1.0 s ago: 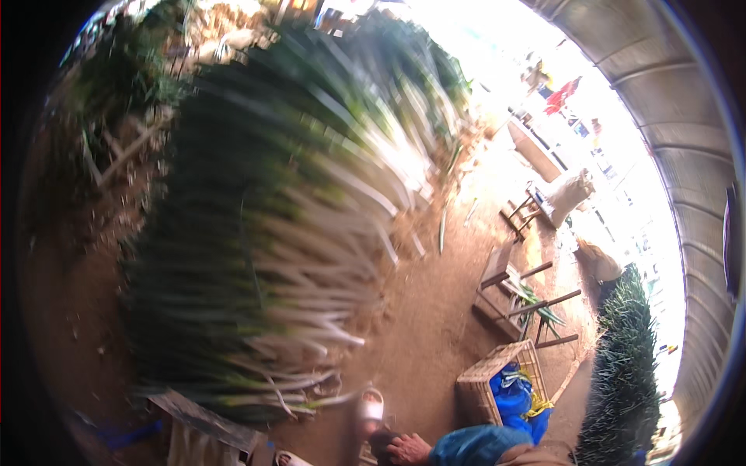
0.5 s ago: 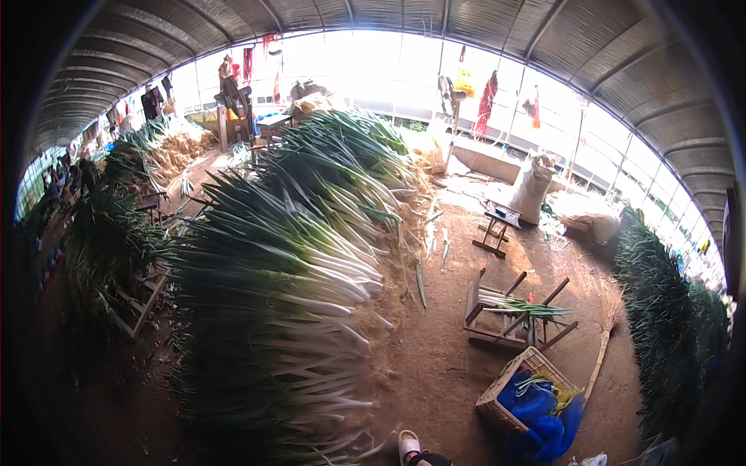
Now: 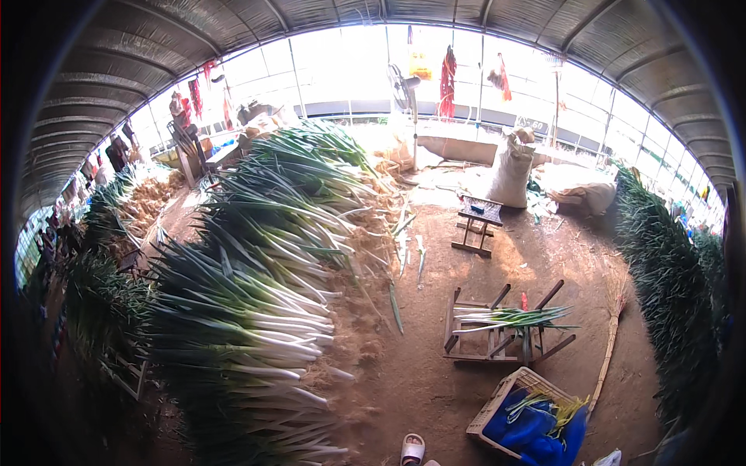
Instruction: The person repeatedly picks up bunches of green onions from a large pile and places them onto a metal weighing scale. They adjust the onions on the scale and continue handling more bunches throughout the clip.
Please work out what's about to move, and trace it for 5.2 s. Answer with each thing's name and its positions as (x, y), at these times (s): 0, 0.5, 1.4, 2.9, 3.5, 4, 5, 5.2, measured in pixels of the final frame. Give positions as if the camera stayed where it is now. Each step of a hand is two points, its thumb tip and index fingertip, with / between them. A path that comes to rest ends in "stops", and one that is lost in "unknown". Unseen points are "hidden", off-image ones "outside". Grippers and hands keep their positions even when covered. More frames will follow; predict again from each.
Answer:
single green onion with long white stalk: (402, 217) (402, 217) (402, 217) (402, 217) (402, 216) (407, 201) (401, 126) (398, 128)
left hand: (325, 442)/(320, 436) (341, 387)/(335, 386) (359, 285)/(351, 293) (415, 193)/(412, 199) (431, 206)/(427, 211) (428, 202)/(419, 205) (405, 139)/(403, 145) (401, 138)/(399, 144)
right hand: outside (492, 450)/(492, 452) (491, 317)/(491, 322) (447, 176)/(448, 176) (409, 200)/(407, 198) (425, 191)/(424, 191) (416, 118)/(415, 118) (414, 120)/(412, 118)

